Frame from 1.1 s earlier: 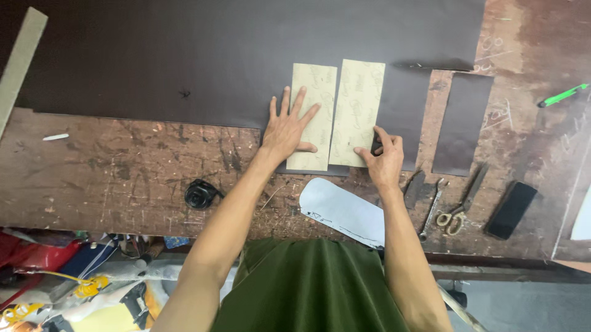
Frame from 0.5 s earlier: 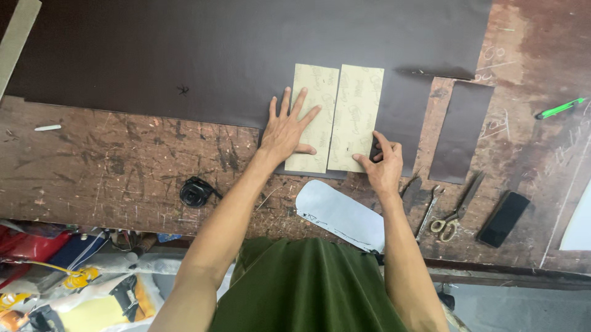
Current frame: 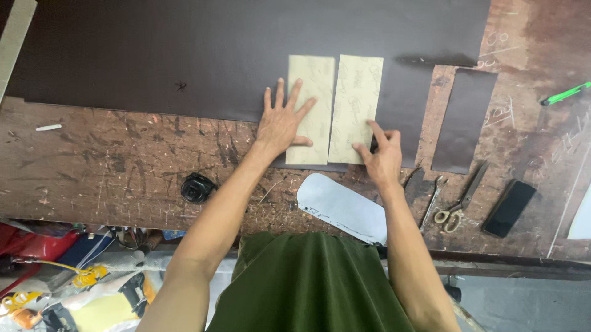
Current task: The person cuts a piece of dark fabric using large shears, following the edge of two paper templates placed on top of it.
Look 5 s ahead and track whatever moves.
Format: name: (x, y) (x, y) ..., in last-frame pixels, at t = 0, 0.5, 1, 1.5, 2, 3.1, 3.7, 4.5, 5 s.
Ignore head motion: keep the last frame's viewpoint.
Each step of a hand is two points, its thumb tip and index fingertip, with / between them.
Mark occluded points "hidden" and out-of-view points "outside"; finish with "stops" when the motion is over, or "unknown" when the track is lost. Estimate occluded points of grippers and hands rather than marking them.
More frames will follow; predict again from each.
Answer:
beige rectangular paper template: (309, 110) (296, 132) (311, 145) (323, 142) (325, 142) (331, 139) (332, 141) (332, 143) (331, 147)
beige rectangular paper template: (356, 110) (362, 65) (367, 65) stops
left hand: (313, 148)/(314, 97) (319, 149)/(289, 121) (327, 167)/(308, 137) (275, 144)/(256, 133) (278, 143)/(258, 136) (285, 142)/(261, 136) (287, 144)/(260, 136) (287, 145)/(260, 137) (283, 141)/(261, 137)
right hand: (353, 146)/(370, 121) (360, 102)/(375, 80) (353, 165)/(374, 158) (371, 153)/(387, 154) (373, 150)/(387, 153) (382, 152)/(389, 155) (384, 153)/(390, 156) (384, 154)/(390, 155) (349, 98)/(367, 77)

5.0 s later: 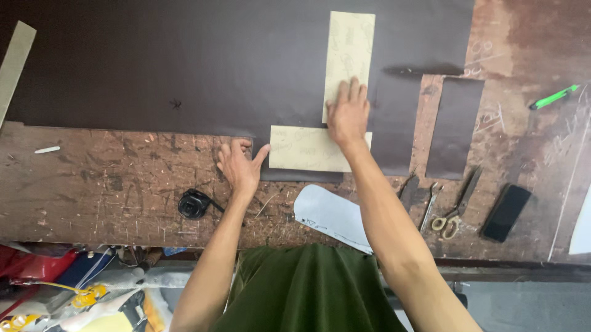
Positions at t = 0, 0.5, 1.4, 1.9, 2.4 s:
beige rectangular paper template: (349, 69) (310, 76) (314, 102) (319, 108) (324, 108)
left hand: (270, 148)/(248, 145) (263, 138)/(247, 127) (298, 143)/(286, 118) (287, 141)/(282, 123) (276, 119)/(256, 113)
right hand: (331, 103)/(346, 82) (349, 109)/(324, 87) (353, 146)/(350, 114) (359, 151)/(355, 122) (374, 128)/(384, 126)

